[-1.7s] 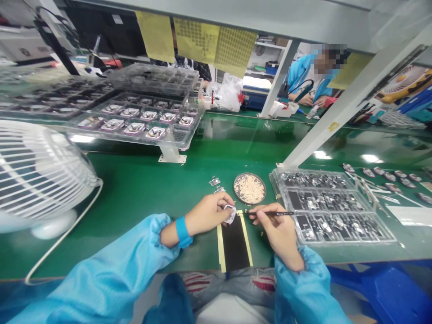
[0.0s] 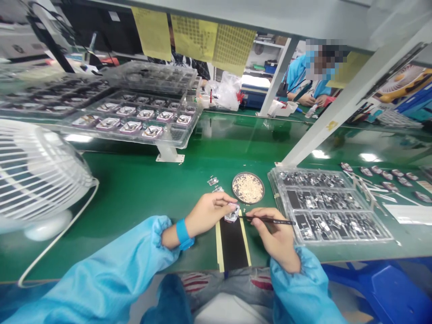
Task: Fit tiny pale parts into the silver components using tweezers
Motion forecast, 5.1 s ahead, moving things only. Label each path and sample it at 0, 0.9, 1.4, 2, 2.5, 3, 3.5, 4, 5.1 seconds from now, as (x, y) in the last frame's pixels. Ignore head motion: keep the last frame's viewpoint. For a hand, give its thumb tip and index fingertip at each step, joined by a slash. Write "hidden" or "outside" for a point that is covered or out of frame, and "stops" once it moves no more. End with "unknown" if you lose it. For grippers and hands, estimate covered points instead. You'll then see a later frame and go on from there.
black tweezers: (271, 221) (325, 236) (323, 236) (256, 209) (253, 207) (261, 206) (257, 205) (255, 207) (259, 190)
purple-rimmed silver housing: (232, 213) (236, 214) (236, 218) (237, 212) (243, 211) (245, 212) (247, 212) (244, 213) (219, 179)
small black and silver module: hidden (313, 237) (311, 235) (243, 217) (243, 211) (245, 212) (247, 212) (244, 213) (219, 179)
left hand: (238, 207)/(237, 203) (236, 200)/(238, 199) (242, 212)/(237, 206) (237, 207)/(240, 201) (241, 220)/(244, 202) (242, 218)/(243, 203) (241, 215)/(246, 208) (240, 213)/(244, 208) (215, 179)/(218, 171)
right hand: (255, 220)/(255, 216) (309, 233)/(314, 230) (312, 231)/(315, 225) (245, 219)/(245, 218) (245, 214)/(248, 227) (243, 214)/(249, 213) (239, 213)/(246, 215) (244, 210)/(243, 211) (254, 189)/(251, 187)

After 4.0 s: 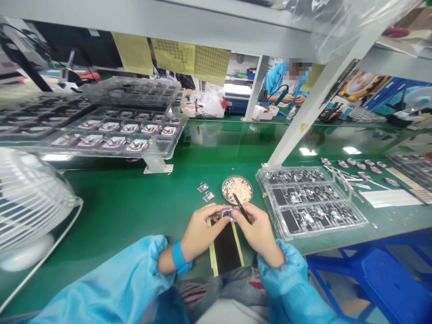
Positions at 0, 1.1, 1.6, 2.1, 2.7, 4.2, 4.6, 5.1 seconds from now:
black tweezers: (242, 209) (247, 192) (253, 214) (257, 209) (250, 208) (256, 225) stops
purple-rimmed silver housing: (228, 214) (205, 185) (178, 160) stops
purple-rimmed silver housing: (138, 145) (138, 145) (138, 145) (136, 147) (216, 214) (219, 219) stops
small black and silver module: (228, 214) (205, 185) (178, 160) stops
left hand: (229, 216)/(233, 211) (204, 186)/(207, 178) (196, 173)/(200, 170) (137, 149)/(139, 141) (220, 210)/(224, 207) (225, 215)/(223, 212) stops
right hand: (233, 212)/(232, 214) (242, 192)/(239, 190) (247, 214)/(249, 224) (248, 211)/(246, 214) (237, 211)/(238, 211) (240, 223)/(241, 221) stops

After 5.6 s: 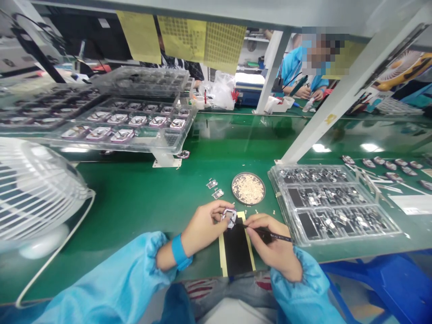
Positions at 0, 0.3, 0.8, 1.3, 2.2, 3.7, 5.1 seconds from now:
black tweezers: (270, 234) (269, 232) (225, 193) (228, 196) (251, 197) stops
purple-rimmed silver housing: (229, 218) (228, 217) (198, 189) (204, 191) (227, 201) stops
small black and silver module: (218, 193) (218, 193) (217, 194) (222, 202) (234, 198) (234, 198) (231, 200)
left hand: (231, 218)/(234, 209) (231, 217)/(233, 209) (208, 185)/(204, 180) (209, 184)/(207, 187) (232, 213)/(230, 192) (231, 208)/(231, 194) (228, 211)/(229, 195)
right hand: (250, 231)/(250, 229) (248, 231)/(249, 232) (225, 196)/(225, 199) (224, 203)/(226, 198) (236, 202)/(237, 206) (237, 202)/(240, 208) (236, 203)/(238, 205)

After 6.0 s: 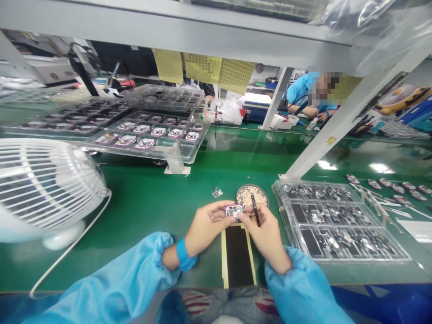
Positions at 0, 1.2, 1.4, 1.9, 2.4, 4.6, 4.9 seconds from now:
purple-rimmed silver housing: (234, 212) (237, 215) (236, 215) (236, 216) (235, 219) (270, 225) (257, 226)
small black and silver module: (234, 212) (237, 215) (236, 215) (236, 216) (235, 219) (272, 226) (259, 228)
left hand: (236, 219)/(234, 204) (238, 222)/(237, 207) (239, 223)/(238, 207) (238, 219)/(239, 213) (236, 221)/(238, 218) (239, 219)/(240, 211) (237, 219)/(245, 212)
right hand: (240, 213)/(245, 213) (240, 216)/(243, 212) (239, 217)/(243, 212) (237, 219)/(240, 218) (236, 224)/(242, 221) (250, 210)/(249, 206) (246, 215)/(246, 216)

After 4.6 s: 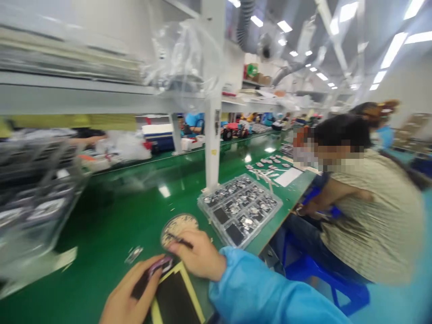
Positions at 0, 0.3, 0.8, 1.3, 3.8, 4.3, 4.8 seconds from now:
black tweezers: (181, 240) (176, 254) (170, 267) (190, 233) (187, 235) (188, 235) (196, 243)
purple-rimmed silver housing: (159, 267) (169, 267) (166, 269) (163, 263) (90, 232) stops
small black and silver module: (162, 266) (171, 267) (166, 269) (163, 263) (90, 232) stops
left hand: (160, 274)/(162, 263) (157, 277)/(165, 260) (153, 281)/(162, 261) (145, 275)/(151, 257) unknown
right hand: (166, 255)/(168, 250) (162, 266)/(164, 265) (160, 274)/(157, 275) (187, 233)/(185, 234) (182, 250)/(190, 253) (182, 250)/(192, 254) (187, 245)/(194, 253)

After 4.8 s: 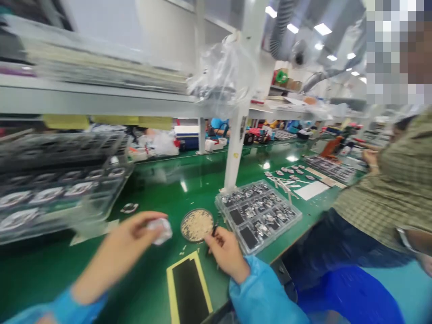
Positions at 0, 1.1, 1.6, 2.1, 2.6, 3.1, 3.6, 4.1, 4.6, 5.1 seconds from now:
black tweezers: (213, 236) (214, 245) (215, 243) (208, 243) (206, 245) (211, 248) (208, 246) (207, 253) (206, 255) (209, 251)
purple-rimmed silver housing: hidden (156, 261) (154, 258) (151, 267) (155, 266) (153, 267) stops
right hand: (205, 236)/(209, 244) (200, 256)/(199, 253) (202, 251)/(202, 249) (197, 252)/(199, 249) (196, 253)/(197, 251) (198, 254)/(198, 253) (198, 252)/(198, 252) (194, 260)/(193, 259) (192, 259)/(191, 259) (195, 258)/(194, 256)

